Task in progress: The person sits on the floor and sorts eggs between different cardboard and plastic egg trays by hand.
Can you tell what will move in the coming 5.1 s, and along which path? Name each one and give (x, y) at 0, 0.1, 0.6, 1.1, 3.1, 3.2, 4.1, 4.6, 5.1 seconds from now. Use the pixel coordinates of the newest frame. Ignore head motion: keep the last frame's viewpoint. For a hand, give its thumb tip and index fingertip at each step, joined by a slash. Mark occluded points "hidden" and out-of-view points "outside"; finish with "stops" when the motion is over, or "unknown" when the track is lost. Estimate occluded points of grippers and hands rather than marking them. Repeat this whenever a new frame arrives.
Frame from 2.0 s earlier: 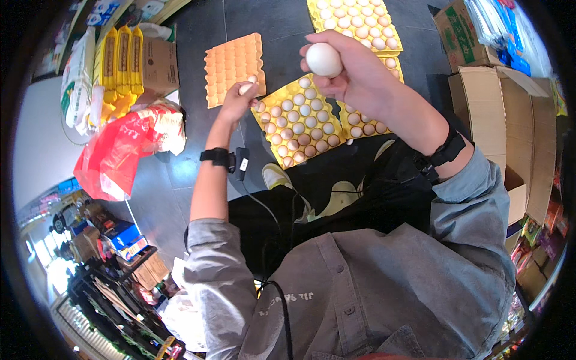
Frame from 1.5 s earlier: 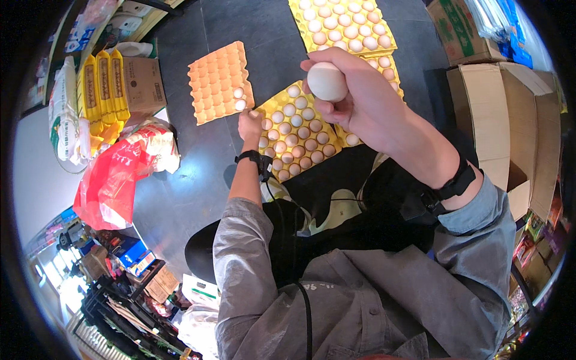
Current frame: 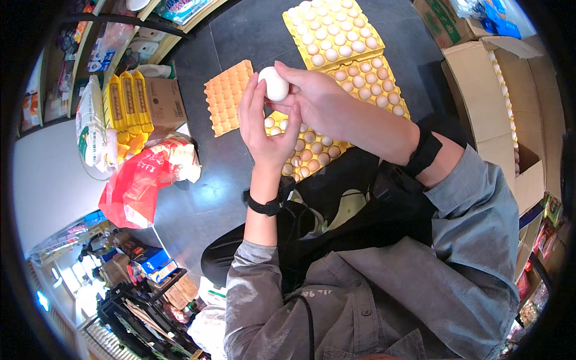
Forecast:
white egg: (273, 84) (276, 89) (256, 94) (276, 114) (271, 120) stops
white egg: (299, 99) (299, 99) (299, 99) (299, 99) (297, 100) (296, 99) (245, 128) (210, 153) (204, 162)
left hand: (292, 103)/(264, 81) (293, 103)/(266, 82) (265, 96)/(250, 88) (280, 117)/(272, 111) (296, 107)/(292, 99) (294, 107)/(291, 99) (213, 126)/(247, 108) (189, 138)/(237, 124) (186, 150)/(219, 140)
right hand: (279, 62)/(266, 78) (276, 69)/(264, 84) (290, 59)/(287, 77) (311, 37)/(305, 47) (324, 45)/(320, 38) (324, 46)/(320, 38) (246, 148)/(239, 114) (233, 160)/(226, 133) (221, 167)/(203, 145)

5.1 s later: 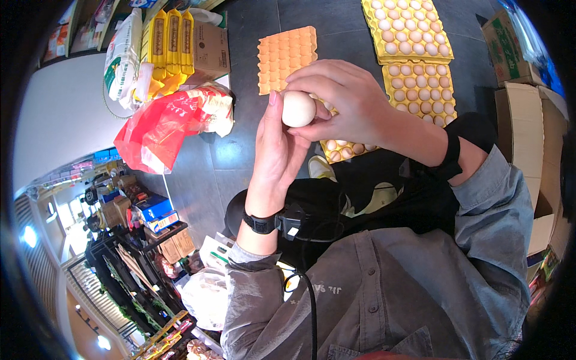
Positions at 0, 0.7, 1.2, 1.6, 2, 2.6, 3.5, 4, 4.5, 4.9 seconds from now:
white egg: (298, 109) (289, 101) (329, 66) (344, 80) (345, 82) stops
left hand: (265, 91)/(308, 91) (267, 94)/(299, 86) (218, 100)/(233, 95) (191, 125)/(198, 118) (187, 125)/(196, 115) (203, 92)/(222, 79) (273, 44)/(286, 43) (265, 66)/(277, 64) (279, 69)/(296, 68) (378, 88)/(382, 92)
right hand: (301, 122)/(295, 89) (304, 120)/(293, 86) (337, 73)/(339, 62) (353, 84)/(355, 78) (354, 84)/(353, 84) (356, 82)/(358, 72) unknown

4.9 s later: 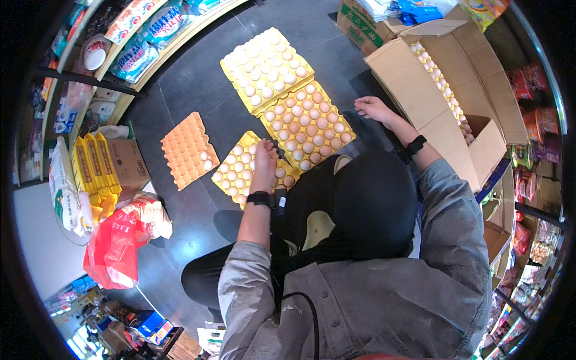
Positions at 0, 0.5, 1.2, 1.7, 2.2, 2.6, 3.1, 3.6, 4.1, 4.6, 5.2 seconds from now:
yellow tray full of eggs: (307, 126) (310, 128) (323, 130) (322, 121) (281, 88) (264, 65) (260, 65) (263, 71) (262, 72) (262, 69) (261, 66)
left hand: (262, 139)/(269, 139) (274, 138)/(281, 141) (287, 130)/(293, 137) (286, 125)/(291, 129) (246, 99)/(249, 102) (232, 74)/(235, 76) (228, 77)/(231, 79) (225, 79)/(229, 80) (226, 79)/(230, 80) (225, 77)/(230, 78) (228, 74)/(232, 72)
right hand: (356, 103)/(354, 103) (336, 103)/(335, 111) (349, 109)/(349, 115) (360, 98)/(358, 104) (315, 55)/(314, 63) (291, 34)/(290, 43) (282, 37)/(278, 46) (280, 40)/(280, 49) (282, 41)/(285, 51) (282, 41)/(284, 50) (288, 39)/(287, 48)

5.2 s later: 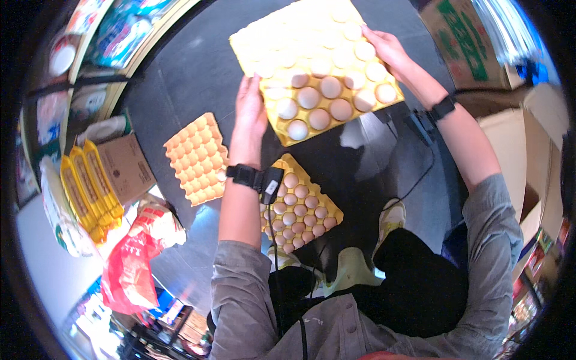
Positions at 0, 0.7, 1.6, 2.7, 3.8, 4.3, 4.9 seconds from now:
yellow tray full of eggs: (313, 65) (325, 62) (322, 65) (322, 80) (320, 78) (314, 74) (315, 79)
left hand: (256, 72)/(263, 67) (272, 79)/(276, 75) (276, 88)/(279, 79) (248, 89)/(264, 85) (252, 73)/(261, 74) (250, 71)/(261, 73) (254, 75)/(262, 77)
right hand: (363, 29)/(355, 38) (373, 25)/(368, 35) (374, 24)/(364, 35) (392, 62)/(374, 62) (369, 65)/(360, 66) (363, 58)/(354, 60) (368, 61)/(358, 63)

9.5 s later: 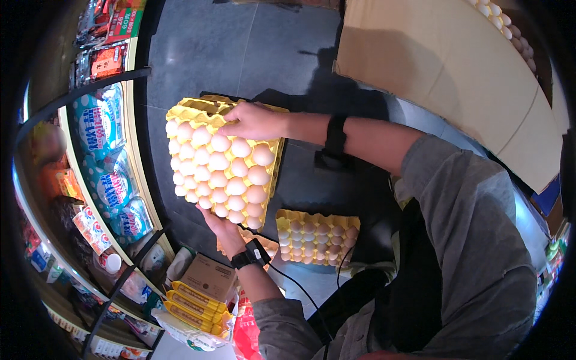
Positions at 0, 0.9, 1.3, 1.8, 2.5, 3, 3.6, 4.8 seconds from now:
yellow tray full of eggs: (220, 164) (222, 166) (220, 166) (266, 186) (297, 164) (342, 173) (325, 161) (317, 175)
right hand: (222, 132)/(232, 133) (221, 132)/(234, 134) (220, 131)/(230, 131) (299, 150)/(295, 149) (349, 109)/(345, 112) (381, 124)/(380, 128) (349, 117)/(352, 120) (307, 228)/(306, 215)

